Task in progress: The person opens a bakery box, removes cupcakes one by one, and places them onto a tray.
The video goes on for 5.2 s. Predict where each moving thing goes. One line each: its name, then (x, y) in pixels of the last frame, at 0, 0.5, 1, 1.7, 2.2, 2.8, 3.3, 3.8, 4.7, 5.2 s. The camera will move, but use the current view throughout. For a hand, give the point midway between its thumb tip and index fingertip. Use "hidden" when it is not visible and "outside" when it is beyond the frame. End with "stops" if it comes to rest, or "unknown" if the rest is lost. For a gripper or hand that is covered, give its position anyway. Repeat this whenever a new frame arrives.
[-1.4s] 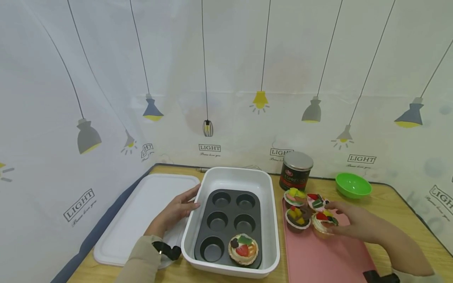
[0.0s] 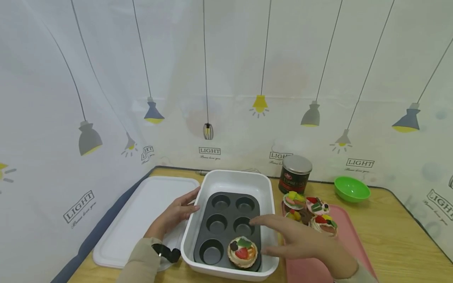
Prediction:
cream cupcake with strawberry, dark berry and green leaf: (242, 252) (242, 252) (242, 252) (243, 252) (243, 252) (243, 252) (243, 253) (244, 252) (249, 241) (267, 231)
right hand: (256, 232) (237, 247) (237, 248) (237, 249) (238, 249) (238, 249) (238, 249) (237, 248) (244, 238) (261, 228)

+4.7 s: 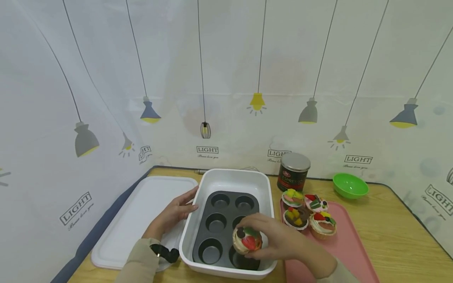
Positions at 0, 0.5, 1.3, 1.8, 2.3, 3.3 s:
cream cupcake with strawberry, dark berry and green leaf: (247, 240) (266, 230) (292, 228) (294, 228) (304, 234) (302, 247)
right hand: (242, 237) (259, 227) (282, 225) (285, 225) (294, 230) (293, 242)

